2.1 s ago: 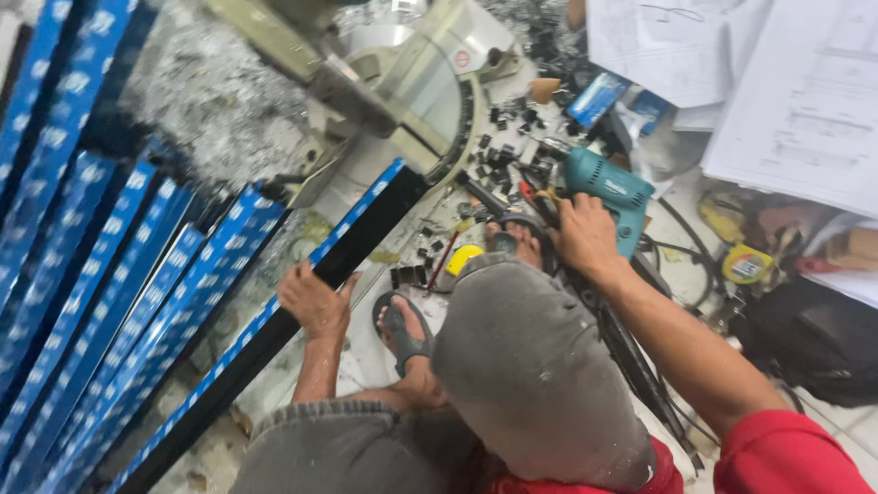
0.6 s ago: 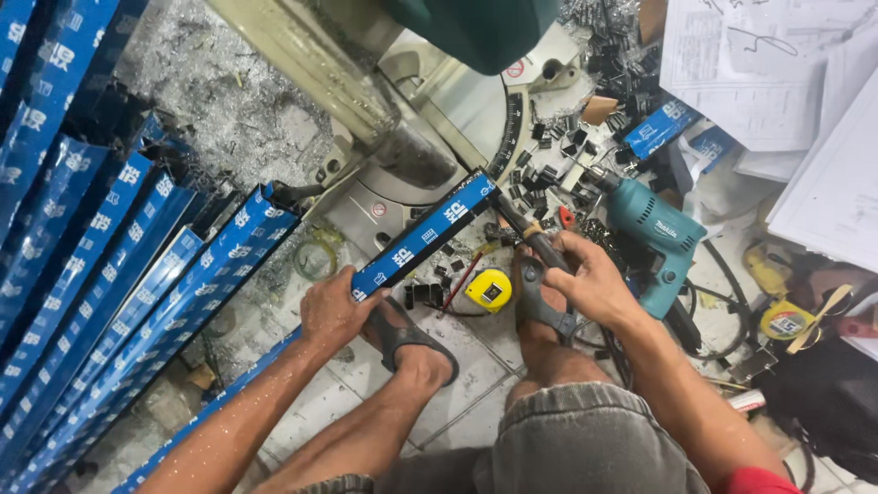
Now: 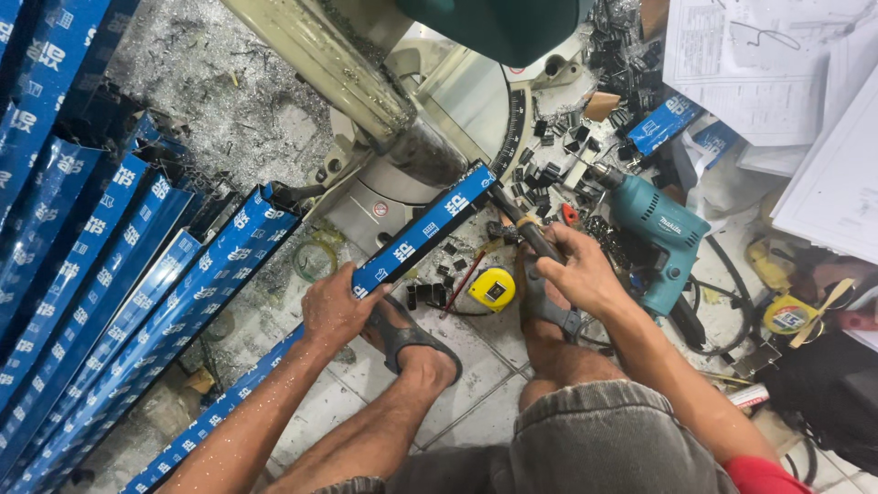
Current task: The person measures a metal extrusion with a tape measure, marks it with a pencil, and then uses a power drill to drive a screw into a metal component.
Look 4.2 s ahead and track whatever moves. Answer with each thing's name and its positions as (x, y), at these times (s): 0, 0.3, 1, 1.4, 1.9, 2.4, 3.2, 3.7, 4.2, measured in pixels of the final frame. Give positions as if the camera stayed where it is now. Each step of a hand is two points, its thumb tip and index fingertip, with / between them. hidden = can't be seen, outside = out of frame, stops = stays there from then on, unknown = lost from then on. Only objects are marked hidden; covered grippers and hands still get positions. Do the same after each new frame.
long black metal extrusion with blue film: (313, 329) (312, 327) (327, 321) (347, 312) (335, 323) (326, 323) (324, 321) (336, 315) (337, 319)
pliers with black and yellow handles: (532, 233) (527, 232) (553, 237) (569, 235) (567, 241) (582, 252) (540, 258) (552, 245) (552, 246)
left hand: (390, 288)/(358, 286) (391, 289)/(365, 282) (404, 301)/(378, 274) (395, 298)/(375, 274) (400, 301)/(383, 280) (406, 285)/(375, 281) (401, 289)/(382, 280) (408, 288)/(385, 259) (409, 286)/(389, 267)
right hand: (537, 266)/(540, 256) (535, 267)/(541, 262) (532, 259)/(540, 254) (534, 254)/(541, 243) (540, 262)/(552, 256) (563, 262)/(574, 267) (533, 264)/(543, 264) (534, 262)/(548, 256) (531, 269)/(541, 265)

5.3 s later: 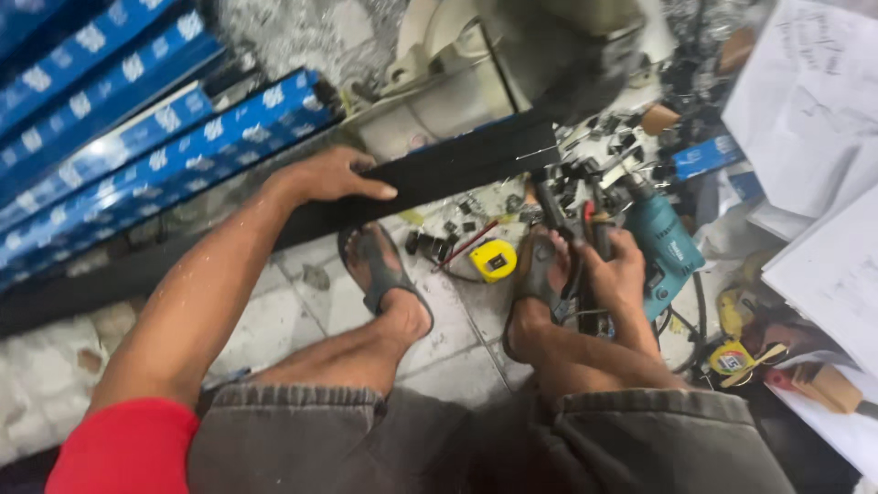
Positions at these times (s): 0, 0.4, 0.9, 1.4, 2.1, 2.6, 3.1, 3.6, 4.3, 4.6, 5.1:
long black metal extrusion with blue film: (281, 224) (252, 231) (249, 219) (245, 222) (250, 216) (258, 214) (261, 207) (265, 208) (290, 201) (309, 196) (299, 201)
short black extrusion offcut: (429, 247) (429, 247) (420, 247) (512, 176) (483, 146) (471, 140) (472, 138) (467, 135) hidden hidden hidden
red pencil: (469, 244) (469, 244) (469, 244) (469, 244) (469, 244) (469, 244) (469, 244) (469, 244) (504, 233) (521, 248) (529, 259)
left hand: (386, 191)/(373, 179) (380, 179)/(348, 160) (403, 172)/(379, 136) (394, 194)/(371, 146) (498, 179)/(479, 105) (486, 164)/(462, 99) (488, 160)/(466, 96) (481, 158)/(467, 88) (503, 147)/(474, 89) (501, 153)/(477, 96) (499, 157)/(478, 101)
right hand: (576, 245)/(591, 244) (586, 248)/(616, 237) (433, 265)/(402, 256) (518, 209)/(516, 135) (500, 121)/(504, 135) (511, 151)/(513, 158) (488, 251)/(477, 228) (497, 237)/(490, 228) (523, 239)/(513, 230) (508, 241)/(508, 234) (506, 231)/(504, 223)

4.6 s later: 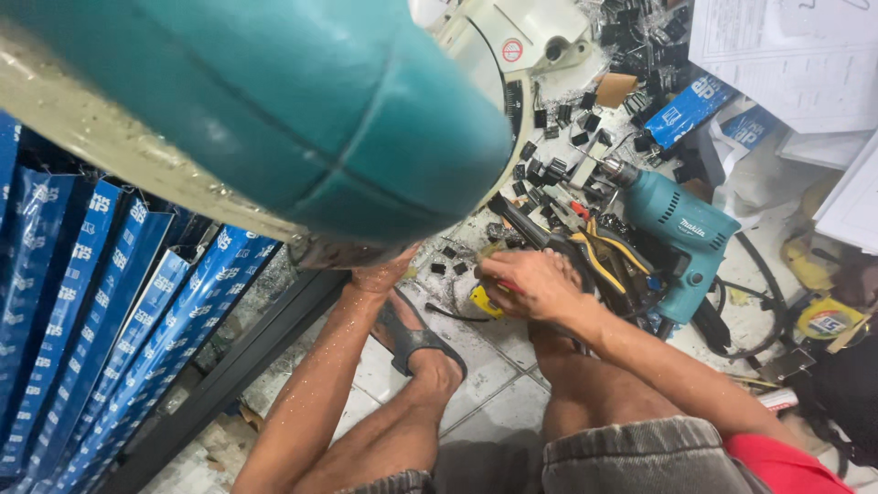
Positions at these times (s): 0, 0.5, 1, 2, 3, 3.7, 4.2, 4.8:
long black metal extrusion with blue film: (254, 350) (249, 356) (245, 355) (232, 372) (240, 363) stops
red pencil: (508, 285) (519, 294) (519, 295) (534, 294) (412, 261) (423, 249) (428, 243) (440, 260)
left hand: (436, 215)/(382, 181) (439, 216)/(387, 182) (439, 218)/(388, 183) (434, 219)/(382, 188) (410, 214)/(377, 177) (410, 216)/(376, 179) (404, 218)/(370, 182) (429, 217)/(376, 178)
right hand: (487, 287)/(484, 280) (480, 280)/(477, 270) (481, 278)/(475, 271) (484, 276)/(479, 263) (383, 237)/(379, 236) (388, 233)/(383, 229) (389, 232)/(381, 228) (385, 249)/(382, 237)

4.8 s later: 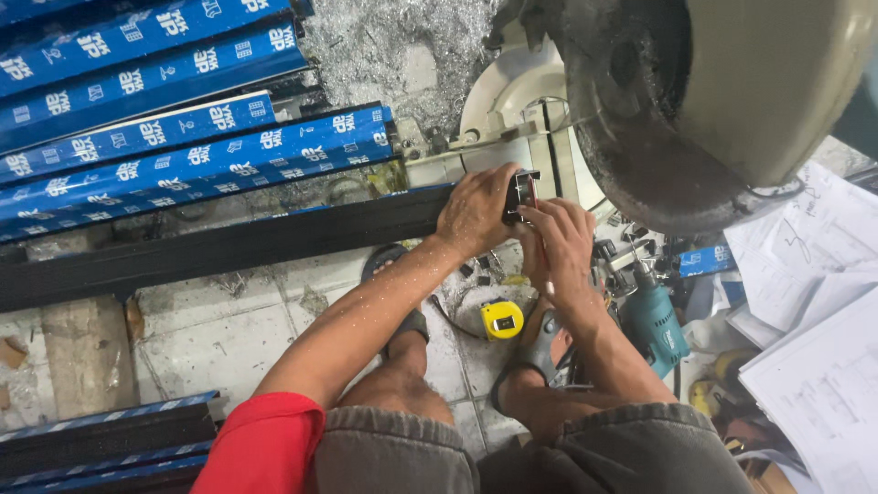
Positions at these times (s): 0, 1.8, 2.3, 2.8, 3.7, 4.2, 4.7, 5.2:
long black metal extrusion with blue film: (261, 240) (249, 234) (245, 233) (242, 229) (234, 228) (233, 228) (237, 232) (236, 235)
short black extrusion offcut: (520, 196) (463, 286) stops
red pencil: (540, 258) (461, 310) stops
Makita miter saw with teal handle: (672, 110) (655, 107) (647, 143) (637, 145) stops
left hand: (524, 221)/(518, 165) (434, 219)/(402, 150) (434, 216)/(402, 155) (435, 216)/(401, 152) (436, 215)/(402, 151) (437, 216)/(402, 151) (431, 218)/(400, 154) (423, 223)/(391, 160)
right hand: (517, 223)/(519, 211) outside (803, 243)/outside (764, 258)/(873, 190) (750, 255)/(859, 198) stops

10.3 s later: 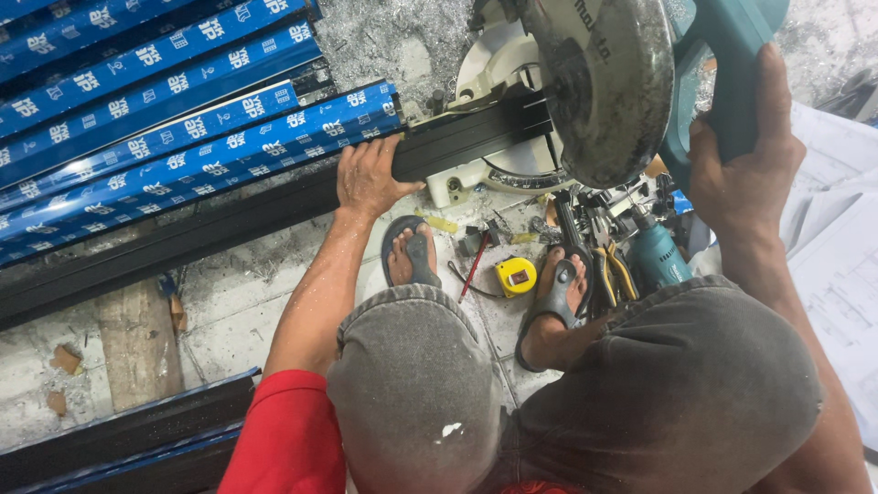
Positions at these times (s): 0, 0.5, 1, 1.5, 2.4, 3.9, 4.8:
left hand: (422, 187)/(397, 136) (423, 186)/(397, 136) (423, 186)/(398, 136) (425, 186)/(398, 136) (428, 186)/(399, 134) (434, 185)/(402, 127) (436, 183)/(405, 120)

